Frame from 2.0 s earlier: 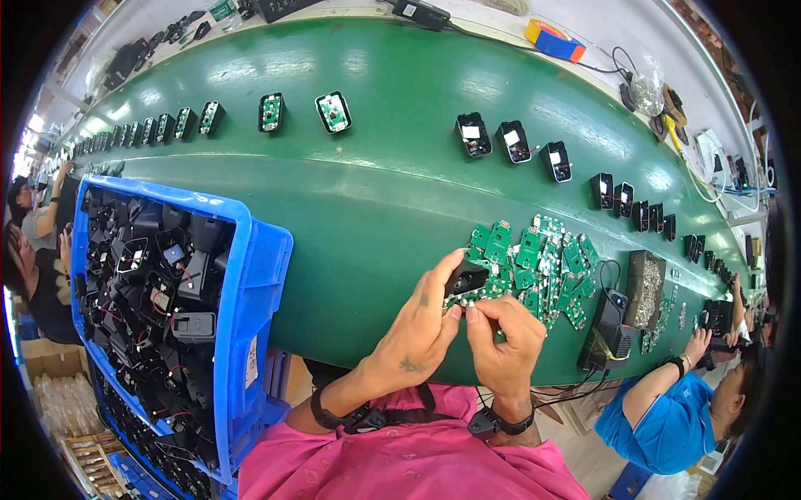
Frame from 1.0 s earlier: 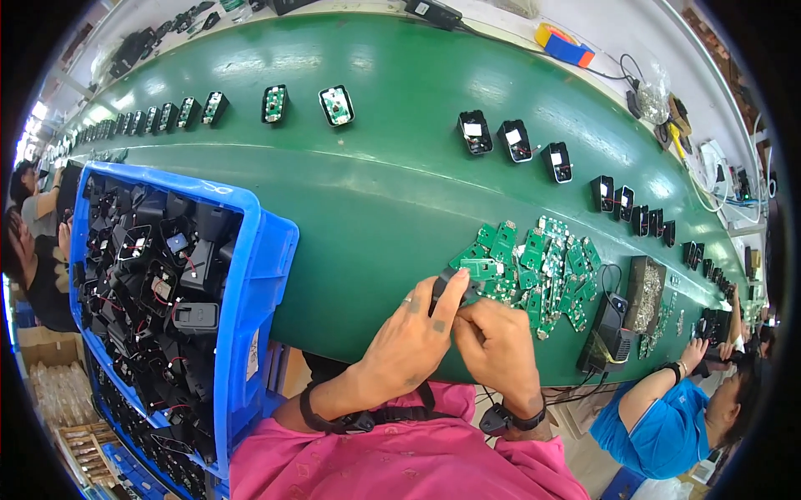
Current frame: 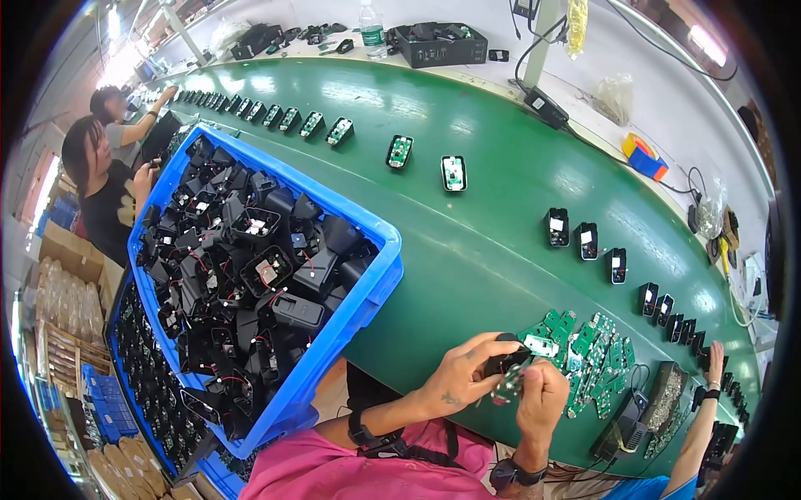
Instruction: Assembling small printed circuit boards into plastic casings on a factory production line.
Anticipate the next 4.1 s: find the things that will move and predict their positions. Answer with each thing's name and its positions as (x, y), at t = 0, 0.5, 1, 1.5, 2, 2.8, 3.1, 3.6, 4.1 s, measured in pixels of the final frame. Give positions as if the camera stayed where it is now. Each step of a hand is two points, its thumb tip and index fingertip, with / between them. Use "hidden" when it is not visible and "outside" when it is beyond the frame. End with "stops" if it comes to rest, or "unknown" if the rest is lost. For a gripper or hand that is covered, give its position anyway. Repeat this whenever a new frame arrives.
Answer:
black plastic casing: (506, 356) (534, 330) (535, 340) (551, 327) (536, 249) (529, 199) stops
green circuit board: (511, 381) (522, 348) (535, 340) (550, 328) (535, 249) (529, 199) stops
black plastic casing: (557, 227) (557, 227) (557, 227) (557, 227) (557, 227) (550, 218) (546, 258) (555, 364) (555, 352)
green circuit board: hidden hidden hidden hidden hidden hidden (565, 362) (572, 358) (547, 369)
left hand: (501, 379)/(513, 341) (494, 354)/(507, 324) (494, 356)/(501, 328) (500, 346)/(506, 318) (486, 249)/(487, 223) (544, 238)/(528, 192) (541, 283)/(525, 225) (528, 390)/(539, 335) (528, 379)/(536, 326)
right hand: (531, 363)/(526, 384) (508, 367)/(507, 373) (514, 355)/(521, 340) (514, 341)/(520, 319) (491, 357)/(500, 338) (526, 363)/(538, 339) (556, 362)/(564, 349) (562, 363)/(556, 370) (557, 361)/(542, 373)

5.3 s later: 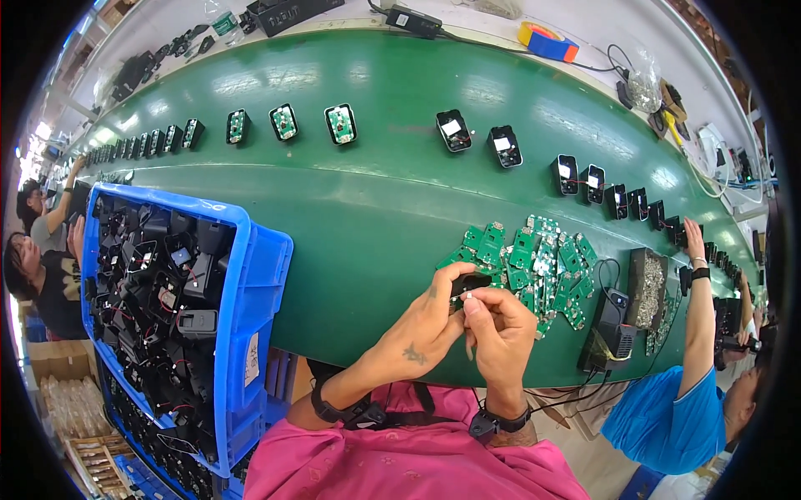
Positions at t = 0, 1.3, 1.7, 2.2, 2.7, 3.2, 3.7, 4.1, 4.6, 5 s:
black plastic casing: (469, 285) (451, 271) (422, 286) (424, 277) (421, 268) (426, 281) (424, 252) (373, 123) (361, 119) (361, 119)
green circuit board: (458, 301) (459, 287) (427, 300) (422, 306) (425, 285) (427, 282) (423, 253) (373, 123) (361, 119) (361, 119)
black plastic casing: (453, 130) (453, 130) (453, 130) (453, 130) (453, 130) (453, 130) (453, 130) (453, 130) (437, 122) (393, 243)
left hand: (461, 311)/(463, 269) (442, 314)/(450, 255) (429, 316)/(427, 262) (420, 300)/(419, 258) (404, 287)/(403, 248) (412, 289)/(412, 256) (404, 257)/(404, 225) (365, 123)/(352, 95) (429, 162)/(403, 118) (422, 280)/(383, 219)
right hand: (470, 302)/(466, 297) (456, 307)/(459, 304) (450, 296)/(453, 299) (434, 302)/(437, 309) (428, 297)/(434, 305) (429, 287)/(433, 259) (429, 263)/(436, 227) (386, 346)/(388, 319) (470, 290)/(460, 248) (460, 288)/(454, 263)

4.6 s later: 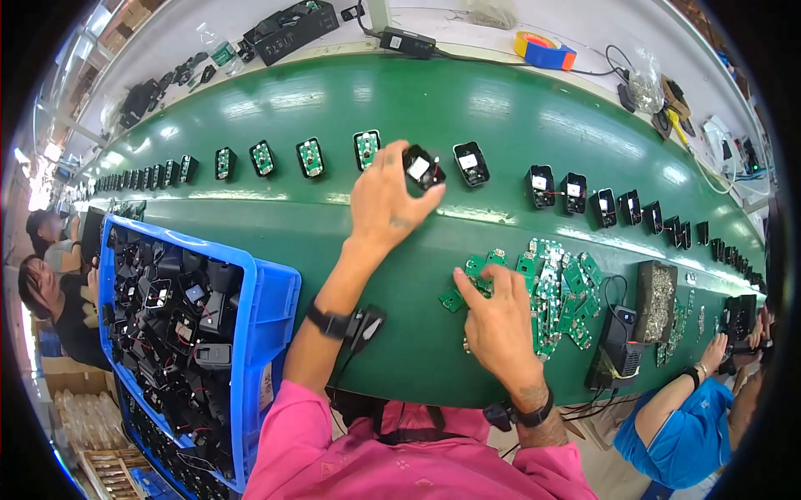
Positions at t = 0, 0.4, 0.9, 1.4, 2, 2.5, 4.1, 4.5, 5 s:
black plastic casing: (422, 167) (400, 288) (397, 320) (405, 318) (429, 313) (430, 318) (421, 321) (418, 325) (411, 316)
green circuit board: hidden hidden (497, 297) (466, 313) (429, 326) (428, 335) (431, 330) (424, 339) (420, 346)
left hand: (428, 190)/(399, 147) (424, 311)/(384, 253) (430, 345)/(386, 284) (433, 338)/(396, 285) (430, 346)/(421, 292) (431, 339)/(423, 300) (420, 347)/(418, 302) (430, 356)/(421, 306) (416, 339)/(408, 307)
right hand: (474, 316)/(462, 275) (464, 314)/(457, 291) (509, 291)/(501, 302) (468, 314)/(462, 330) (450, 321)/(454, 327) (437, 333)/(433, 328) (440, 344)/(446, 342) (430, 347)/(440, 348) (423, 352)/(433, 355)

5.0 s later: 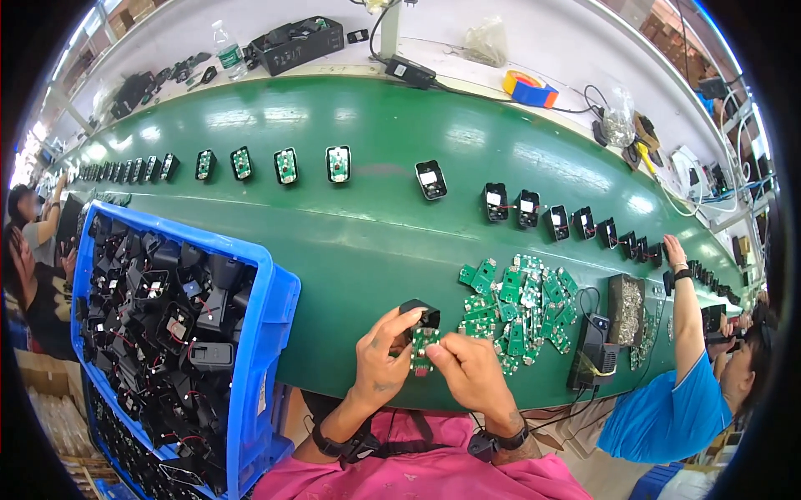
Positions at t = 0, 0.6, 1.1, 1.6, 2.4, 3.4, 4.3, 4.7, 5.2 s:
black plastic casing: (421, 317) (427, 323) (422, 327) (419, 315) (422, 306) (369, 216) (348, 155) stops
green circuit board: (424, 349) (431, 328) (422, 327) (419, 315) (422, 306) (367, 216) (348, 155) stops
black plastic casing: (431, 180) (431, 180) (431, 180) (431, 180) (431, 180) (431, 180) (414, 172) (434, 219) hidden
green circuit board: hidden hidden hidden hidden hidden hidden hidden (501, 254) (487, 278)
left hand: (417, 344)/(414, 311) (419, 340)/(416, 304) (413, 329)/(411, 305) (412, 321)/(414, 291) (414, 310)/(415, 283) (361, 217)/(370, 206) (409, 196)/(384, 141) (427, 243)/(420, 198) (470, 307)/(451, 296)
right hand: (429, 353)/(437, 357) (437, 330)/(447, 340) (429, 327)/(431, 292) (432, 319)/(439, 292) (429, 299)/(426, 275) (391, 312)/(393, 297) (474, 290)/(492, 260) (503, 266)/(506, 262) (492, 261)/(487, 290)

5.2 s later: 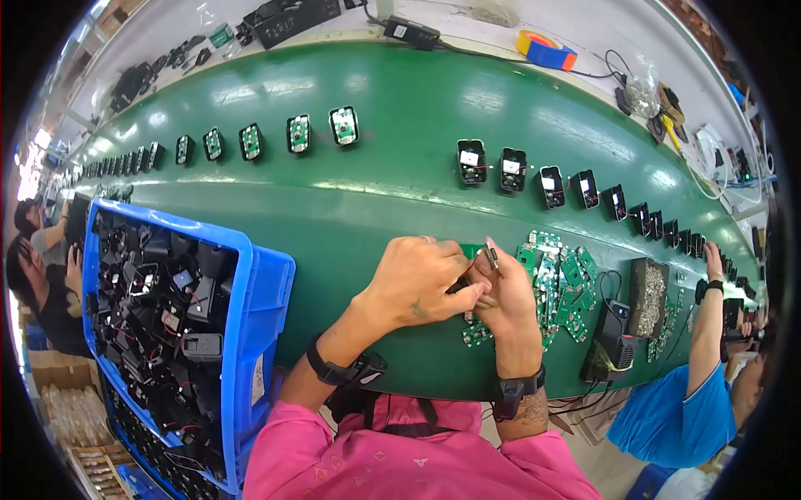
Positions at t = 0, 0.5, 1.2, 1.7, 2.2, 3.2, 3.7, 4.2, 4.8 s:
black plastic casing: hidden hidden (450, 247) (465, 232) (470, 238) (472, 231) (473, 238) (462, 234) (455, 231)
green circuit board: (491, 256) (483, 254) (480, 255) (464, 255) (456, 256) (459, 256) (471, 259) (465, 248) (451, 254)
left hand: (470, 289)/(451, 275) (469, 280)/(444, 279) (470, 270)/(464, 240) (478, 275)/(472, 212) (459, 263)/(470, 217) (449, 265)/(479, 220) (452, 269)/(490, 230) (461, 263)/(474, 216) (464, 264)/(462, 214)
right hand: (496, 236)/(490, 270) (486, 241)/(481, 265) (494, 238)/(482, 256) (494, 238)/(480, 266) (465, 264)/(462, 252) (471, 268)/(474, 270) (472, 274)/(475, 275) (486, 254)/(485, 255) (463, 260)/(468, 265)

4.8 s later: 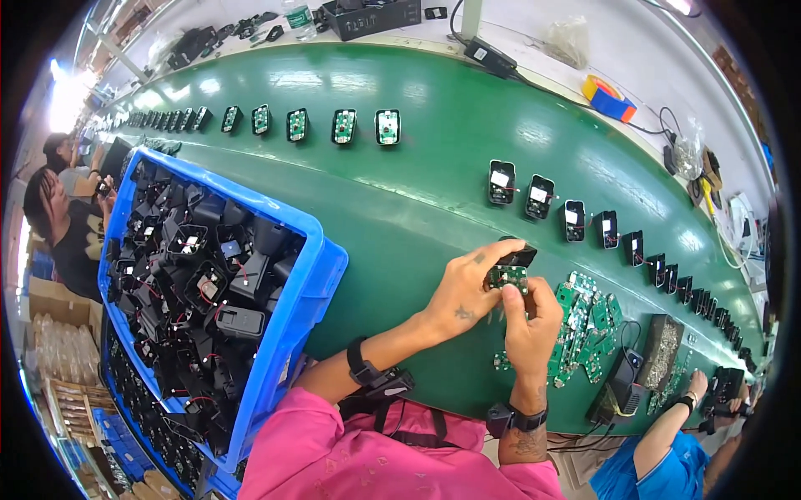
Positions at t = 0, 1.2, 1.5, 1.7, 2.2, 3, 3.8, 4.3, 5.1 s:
black plastic casing: (513, 257) (525, 270) (522, 275) (524, 277) (517, 274) (420, 135) stops
green circuit board: (507, 278) (525, 270) (522, 275) (523, 277) (517, 274) (420, 135) stops
black plastic casing: (501, 182) (501, 182) (501, 182) (501, 182) (501, 182) (501, 182) (518, 271) (516, 271) (497, 238)
green circuit board: hidden hidden hidden hidden hidden (511, 279) (550, 256) (544, 254) (502, 271)
left hand: (511, 289)/(520, 242) (506, 276)/(517, 243) (502, 275)/(510, 248) (505, 277)/(513, 252) (497, 271)/(504, 243) (469, 196)/(459, 134) (506, 284)/(508, 249) (511, 272)/(498, 250) (476, 227)/(486, 220)
right hand: (512, 285)/(515, 290) (524, 277)/(526, 301) (523, 273)/(527, 252) (526, 274)/(531, 247) (515, 268)/(522, 244) (512, 289)/(532, 263) (548, 274)/(555, 258) (545, 277)/(550, 260) (505, 286)/(524, 262)

